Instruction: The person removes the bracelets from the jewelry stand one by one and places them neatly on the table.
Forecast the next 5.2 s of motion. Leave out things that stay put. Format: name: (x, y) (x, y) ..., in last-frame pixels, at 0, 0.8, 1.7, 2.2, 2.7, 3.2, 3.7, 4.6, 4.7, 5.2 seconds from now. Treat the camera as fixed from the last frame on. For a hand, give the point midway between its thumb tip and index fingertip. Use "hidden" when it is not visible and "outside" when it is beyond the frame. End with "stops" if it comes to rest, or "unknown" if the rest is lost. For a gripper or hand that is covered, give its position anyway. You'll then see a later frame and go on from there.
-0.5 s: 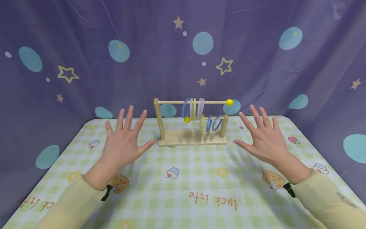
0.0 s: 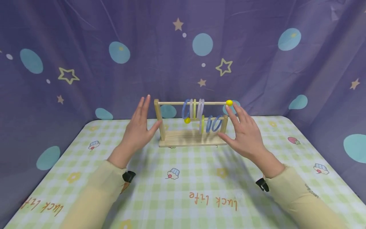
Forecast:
lavender bracelet: (202, 109) (202, 109) (203, 109) (205, 109) (209, 110) (213, 109) (221, 107) (240, 107) (242, 108) (237, 123)
right hand: (218, 120) (200, 113) (200, 112) (204, 112) (210, 112) (215, 110) (222, 107) (243, 108) (245, 109) (242, 123)

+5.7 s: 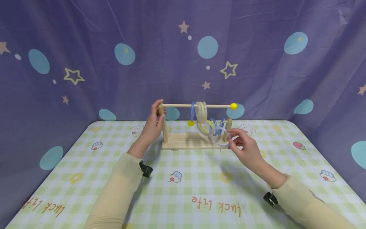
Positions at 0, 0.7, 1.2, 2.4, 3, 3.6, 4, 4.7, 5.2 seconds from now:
lavender bracelet: (221, 137) (189, 153) (183, 165) (186, 172) stops
translucent white bracelet: (205, 111) (205, 111) (205, 111) (205, 111) (205, 111) (205, 111) (205, 111) (206, 113) (213, 113)
right hand: (224, 137) (189, 150) (181, 158) (179, 164) (182, 160) (207, 123) (207, 117) (202, 117) (212, 117)

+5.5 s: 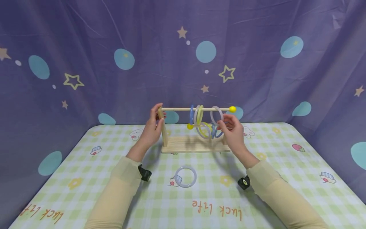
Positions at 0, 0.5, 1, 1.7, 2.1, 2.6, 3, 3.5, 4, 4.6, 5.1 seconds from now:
translucent white bracelet: (217, 116) (222, 116) (226, 116) (234, 114) (246, 117) (243, 126) (228, 141) (214, 158) (208, 168) (206, 172) (207, 175)
right hand: (216, 119) (224, 118) (230, 117) (238, 115) (250, 118) (248, 126) (232, 137) (216, 152) (208, 160) (202, 163) (201, 166)

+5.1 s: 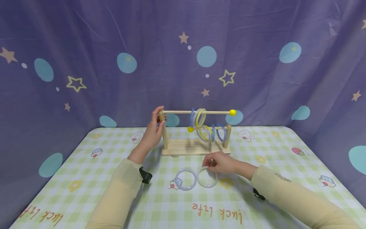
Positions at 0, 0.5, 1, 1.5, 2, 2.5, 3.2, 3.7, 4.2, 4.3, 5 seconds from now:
yellow bracelet: (201, 118) (201, 118) (201, 118) (201, 118) (201, 118) (201, 118) (208, 119) (217, 119) (222, 118) (222, 118) (232, 115)
right hand: (201, 169) (201, 169) (200, 146) (200, 127) (195, 125) (194, 126) (207, 120) (218, 119) (226, 118) (226, 117) (238, 115)

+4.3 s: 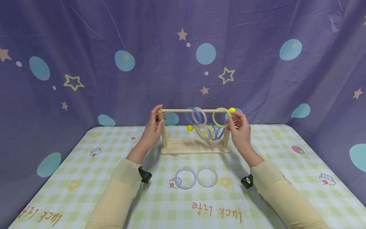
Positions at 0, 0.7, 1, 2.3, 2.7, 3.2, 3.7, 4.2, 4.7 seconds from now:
yellow bracelet: (222, 117) (232, 114) (239, 113) (246, 139) (237, 157) (232, 168) (229, 173) (229, 176) (229, 176)
right hand: (226, 116) (237, 114) (243, 113) (252, 135) (238, 151) (231, 160) (225, 164) (222, 167) (221, 166)

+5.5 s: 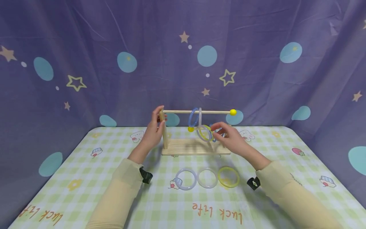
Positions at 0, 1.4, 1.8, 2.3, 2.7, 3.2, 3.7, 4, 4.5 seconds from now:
pale lilac-pink bracelet: (200, 118) (202, 118) (207, 119) (215, 119) (220, 119) (226, 118) (235, 116) (243, 116) (248, 128)
right hand: (207, 131) (200, 122) (206, 121) (219, 119) (224, 119) (231, 119) (239, 118) (247, 118) (254, 126)

